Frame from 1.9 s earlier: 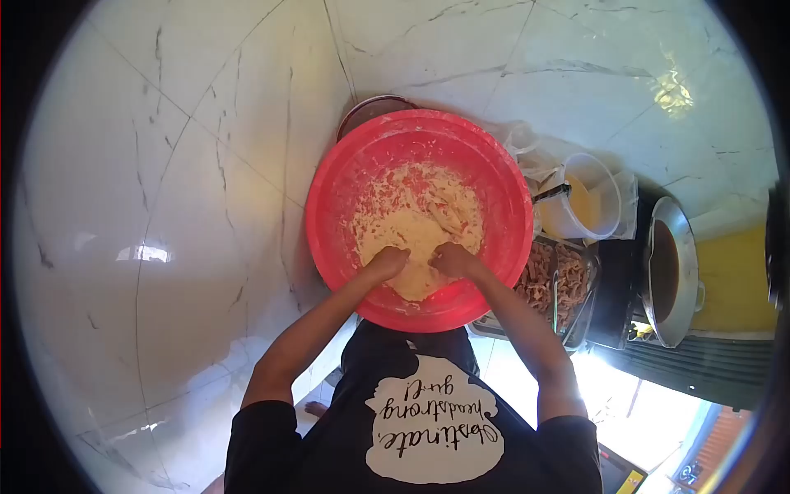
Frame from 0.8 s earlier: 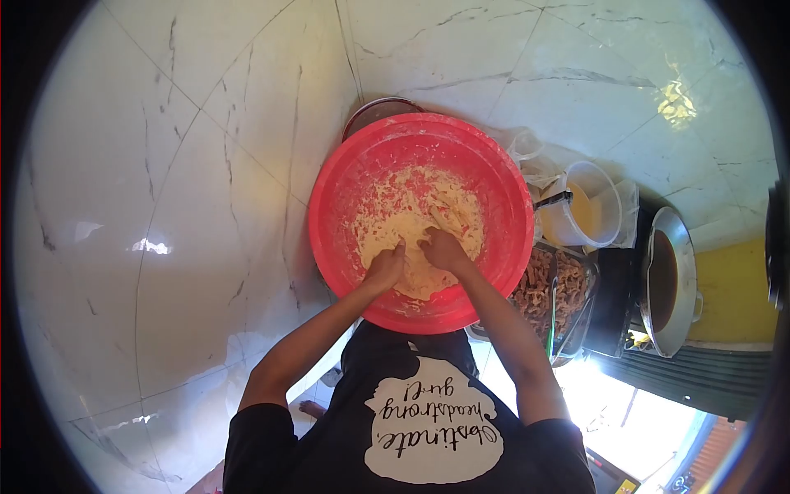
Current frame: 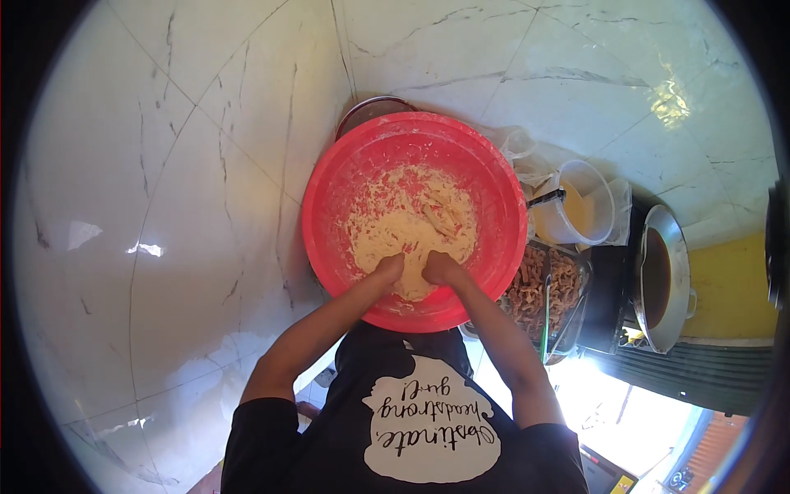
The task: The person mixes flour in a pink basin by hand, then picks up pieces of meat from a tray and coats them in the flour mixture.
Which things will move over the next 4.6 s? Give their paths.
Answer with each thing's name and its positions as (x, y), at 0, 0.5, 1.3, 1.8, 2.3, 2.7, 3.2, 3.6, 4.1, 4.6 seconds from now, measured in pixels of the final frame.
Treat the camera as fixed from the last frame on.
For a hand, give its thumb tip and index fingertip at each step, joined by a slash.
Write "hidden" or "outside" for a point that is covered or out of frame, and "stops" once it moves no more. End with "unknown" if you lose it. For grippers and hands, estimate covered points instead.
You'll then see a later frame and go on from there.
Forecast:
left hand: (402, 249)/(411, 263) (392, 238)/(392, 259) (400, 240)/(412, 255) (384, 237)/(399, 257) (373, 231)/(385, 248) (372, 229)/(378, 244) (390, 241)/(395, 257) (377, 234)/(388, 258) (382, 240)/(387, 255) (394, 242)/(401, 257)
right hand: (426, 269)/(430, 264) (428, 257)/(434, 258) (415, 259)/(424, 271) (421, 268)/(431, 269) (409, 252)/(416, 242) (408, 285)/(401, 269) (407, 252)/(415, 261) (402, 292)/(404, 271) (417, 280)/(414, 269) (419, 254)/(417, 263)

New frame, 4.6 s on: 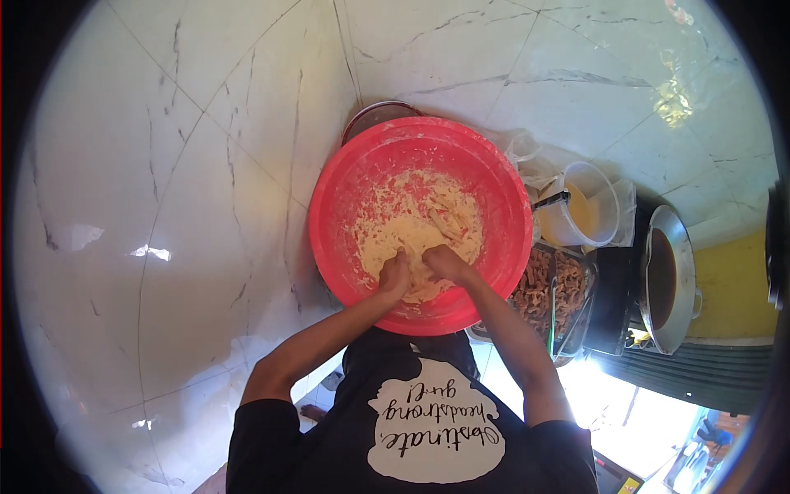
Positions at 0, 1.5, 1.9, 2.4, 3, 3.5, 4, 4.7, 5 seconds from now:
left hand: (401, 246)/(408, 261) (395, 239)/(400, 258) (392, 236)/(397, 251) (401, 245)/(411, 265) (387, 238)/(392, 257) (390, 244)/(398, 259) (398, 238)/(408, 266) (394, 240)/(397, 258) (407, 242)/(415, 263)
right hand: (426, 258)/(424, 267) (417, 265)/(424, 258) (422, 281)/(412, 271) (420, 264)/(423, 271) (403, 287)/(409, 273) (432, 267)/(433, 264) (421, 253)/(425, 250) (425, 271)/(429, 266) (415, 260)/(421, 270)

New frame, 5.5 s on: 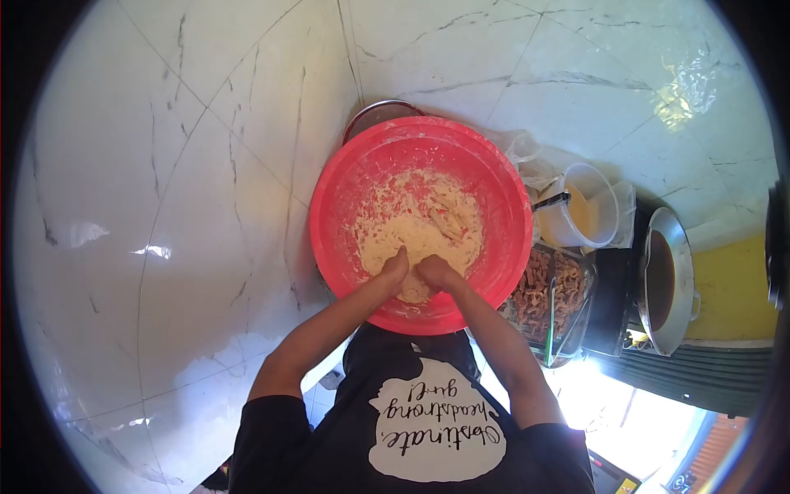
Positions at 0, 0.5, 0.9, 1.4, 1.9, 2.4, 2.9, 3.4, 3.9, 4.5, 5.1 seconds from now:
left hand: (398, 244)/(411, 261) (399, 242)/(396, 262) (404, 239)/(409, 264) (403, 239)/(410, 263) (387, 230)/(394, 250) (391, 241)/(400, 256) (399, 241)/(409, 265) (385, 235)/(390, 250) (403, 242)/(410, 260) (395, 236)/(397, 256) (399, 241)/(408, 262)
right hand: (415, 270)/(419, 276) (431, 261)/(434, 264) (429, 253)/(427, 262) (422, 254)/(420, 265) (401, 294)/(403, 278) (432, 261)/(436, 259) (419, 250)/(428, 249) (417, 278)/(410, 266) (418, 260)/(419, 267) (406, 283)/(408, 274) (419, 263)/(423, 269)

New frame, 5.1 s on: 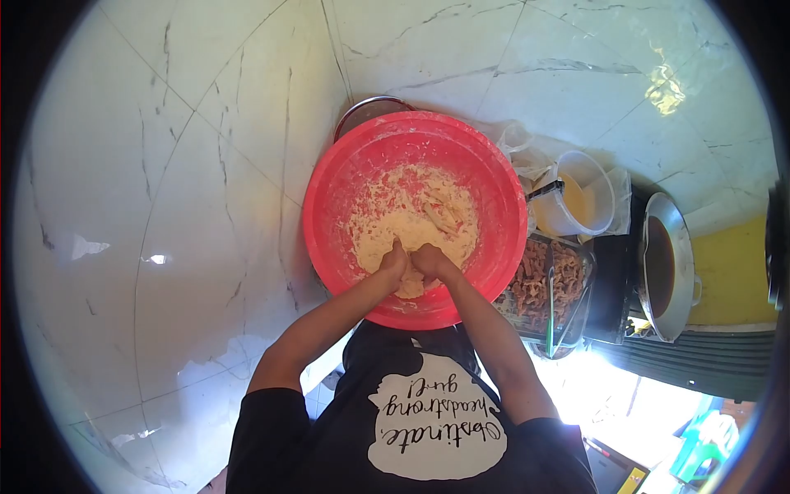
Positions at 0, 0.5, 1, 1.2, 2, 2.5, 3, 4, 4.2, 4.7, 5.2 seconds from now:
left hand: (394, 236)/(404, 257) (373, 223)/(386, 245) (377, 231)/(390, 254) (396, 238)/(408, 256) (392, 236)/(400, 251) (375, 228)/(382, 245) (395, 243)/(408, 258) (391, 237)/(402, 261) (379, 228)/(388, 248) (391, 240)/(412, 255) (383, 237)/(393, 260)
right hand: (414, 257)/(418, 264) (399, 281)/(405, 269) (422, 268)/(422, 260) (415, 259)/(421, 261) (413, 250)/(416, 258) (401, 285)/(403, 273) (418, 262)/(427, 265) (417, 243)/(420, 248) (404, 253)/(407, 253) (420, 256)/(429, 264) (424, 246)/(431, 256)

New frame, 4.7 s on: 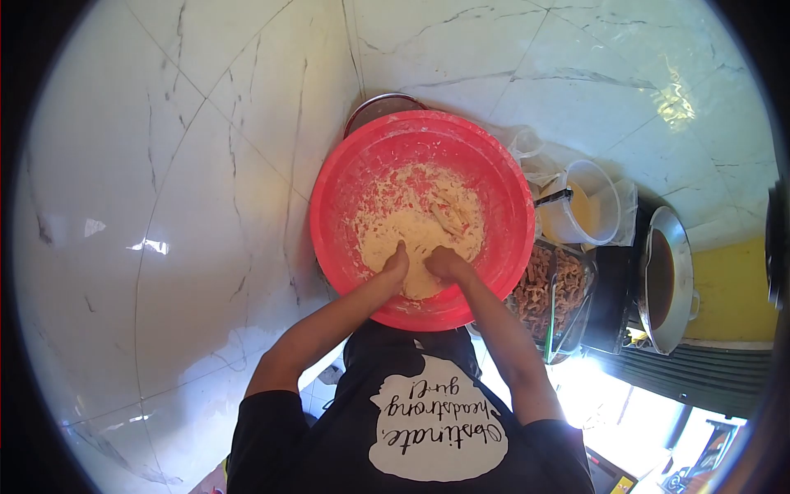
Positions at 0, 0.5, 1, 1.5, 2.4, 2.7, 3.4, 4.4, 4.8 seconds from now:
left hand: (397, 239)/(417, 255) (390, 236)/(398, 259) (395, 229)/(409, 250) (404, 233)/(418, 253) (399, 235)/(412, 259) (399, 240)/(418, 255) (412, 216)/(410, 238) (404, 239)/(403, 263) (401, 228)/(410, 249)
right hand: (426, 258)/(435, 266) (430, 247)/(437, 257) (425, 244)/(424, 256) (416, 255)/(423, 259) (428, 245)/(430, 256) (425, 257)/(429, 266) (417, 238)/(417, 238) (428, 256)/(434, 262) (427, 243)/(427, 248)

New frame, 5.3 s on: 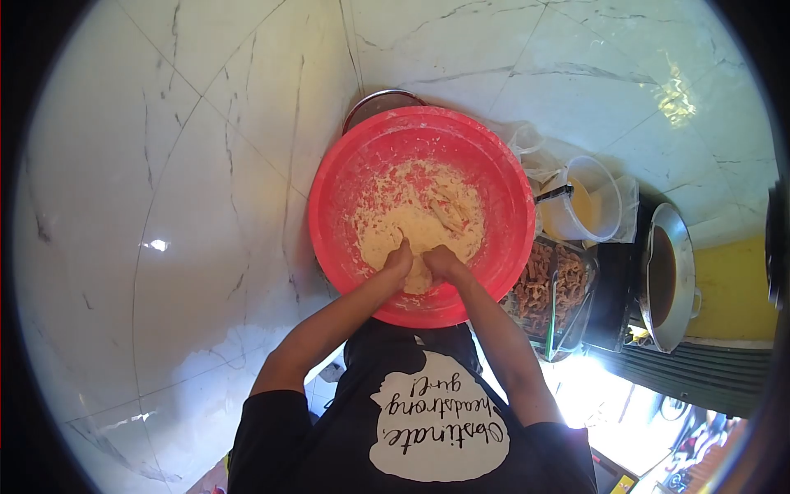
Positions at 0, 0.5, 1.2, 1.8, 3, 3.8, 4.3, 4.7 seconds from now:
left hand: (401, 238)/(411, 252) (397, 231)/(396, 253) (382, 221)/(387, 237) (400, 236)/(410, 256) (388, 228)/(390, 249) (389, 230)/(409, 250) (392, 228)/(402, 257) (379, 228)/(385, 246)
right hand: (422, 261)/(430, 265) (435, 249)/(441, 254) (413, 238)/(414, 238) (424, 257)/(430, 263) (436, 247)/(440, 253) (421, 261)/(425, 262) (427, 232)/(430, 234) (410, 264)/(417, 270)

